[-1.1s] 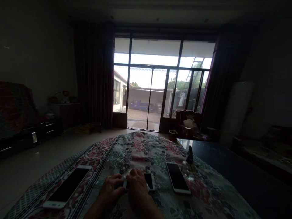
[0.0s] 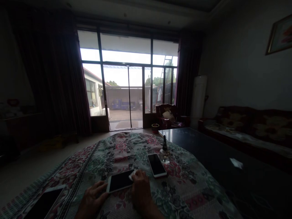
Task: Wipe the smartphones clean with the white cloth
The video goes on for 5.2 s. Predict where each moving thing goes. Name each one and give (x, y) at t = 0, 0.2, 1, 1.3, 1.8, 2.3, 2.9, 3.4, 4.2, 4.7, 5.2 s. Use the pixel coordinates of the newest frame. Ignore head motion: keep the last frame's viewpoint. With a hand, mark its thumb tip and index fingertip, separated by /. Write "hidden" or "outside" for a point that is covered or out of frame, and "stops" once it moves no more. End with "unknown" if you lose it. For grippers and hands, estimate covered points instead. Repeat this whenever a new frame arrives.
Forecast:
white cloth: (133, 176) (126, 178) (132, 174) (116, 182) (133, 170) (112, 179) (125, 171) (121, 174) (113, 179) (122, 175) (124, 176)
right hand: (135, 182)/(130, 179) (125, 185)/(123, 184) (134, 180)/(130, 178) (114, 197)/(113, 188) (135, 179)/(133, 170) (116, 185)/(112, 180) (126, 180)/(123, 171) (121, 182)/(120, 176) (117, 185)/(114, 179) (123, 184)/(121, 175) (128, 185)/(123, 177)

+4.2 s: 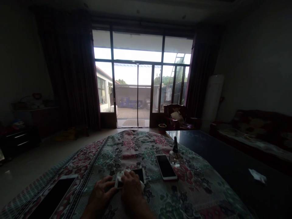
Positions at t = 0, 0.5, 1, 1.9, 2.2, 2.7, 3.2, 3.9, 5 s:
white cloth: (121, 175) (129, 172) (132, 174) (126, 180) (139, 174) (122, 178) (138, 170) (125, 174) (129, 169)
right hand: (124, 183)/(121, 176) (131, 182)/(129, 173) (135, 184)/(131, 175) (126, 190)/(122, 183) (143, 185)/(136, 177) (122, 185)/(120, 180) (141, 179)/(137, 170) (124, 185)/(123, 175) (127, 179)/(127, 170)

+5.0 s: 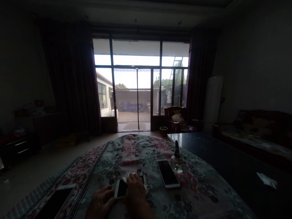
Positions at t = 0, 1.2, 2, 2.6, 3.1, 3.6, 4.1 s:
white cloth: (130, 176) (131, 175) (116, 180) (134, 175) (116, 178) (120, 188) (116, 188)
right hand: (127, 188)/(127, 177) (135, 188)/(132, 176) (121, 186)/(115, 181) (141, 184)/(134, 175) (118, 187)/(115, 179) (122, 199)/(115, 194) (121, 197)/(114, 192)

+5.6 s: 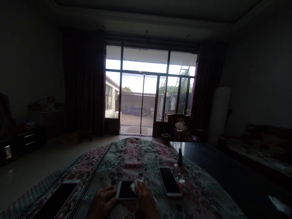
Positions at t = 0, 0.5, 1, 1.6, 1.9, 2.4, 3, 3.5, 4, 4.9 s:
white cloth: (135, 186) (128, 189) (126, 190) (136, 189) (140, 182) (121, 191) (142, 181) (124, 180) (131, 182) (138, 186)
right hand: (140, 199)/(134, 184) (129, 198)/(125, 195) (125, 200)/(123, 199) (140, 194)/(133, 195) (146, 193)/(139, 183) (121, 204)/(118, 194) (144, 189)/(141, 181) (125, 189)/(124, 179) (134, 193)/(131, 182) (119, 187)/(115, 181)

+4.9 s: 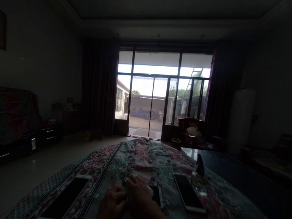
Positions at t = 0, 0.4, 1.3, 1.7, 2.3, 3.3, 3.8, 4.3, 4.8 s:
white cloth: (150, 192) (131, 183) (130, 194) (141, 192) (133, 193) (138, 189) (140, 188) (136, 191) (150, 193)
left hand: (127, 200)/(129, 201) (127, 200)/(130, 199) (127, 200)/(131, 196) (126, 201)/(130, 197) (125, 201)/(127, 195) (126, 201)/(128, 194) (127, 201)/(129, 194) (128, 201)/(131, 195) (128, 200)/(132, 199)
right hand: (130, 189)/(125, 182) (133, 191)/(129, 187) (136, 201)/(128, 193) (140, 209)/(136, 200) (128, 211)/(126, 206) unknown

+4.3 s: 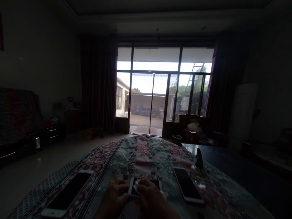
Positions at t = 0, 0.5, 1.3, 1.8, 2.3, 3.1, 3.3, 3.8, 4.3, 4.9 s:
white cloth: (137, 185) (151, 186) (148, 181) (154, 188) (134, 181) (148, 186) (143, 186) (132, 190) (153, 180) (144, 182)
right hand: (141, 194)/(135, 192) (130, 188)/(125, 186) (153, 188)/(145, 182) (136, 192)/(130, 180) (139, 197)/(132, 183) (158, 206)/(147, 188) (150, 207)/(141, 188) (134, 210)/(127, 191) (156, 188)/(149, 187) (145, 197)/(142, 182)

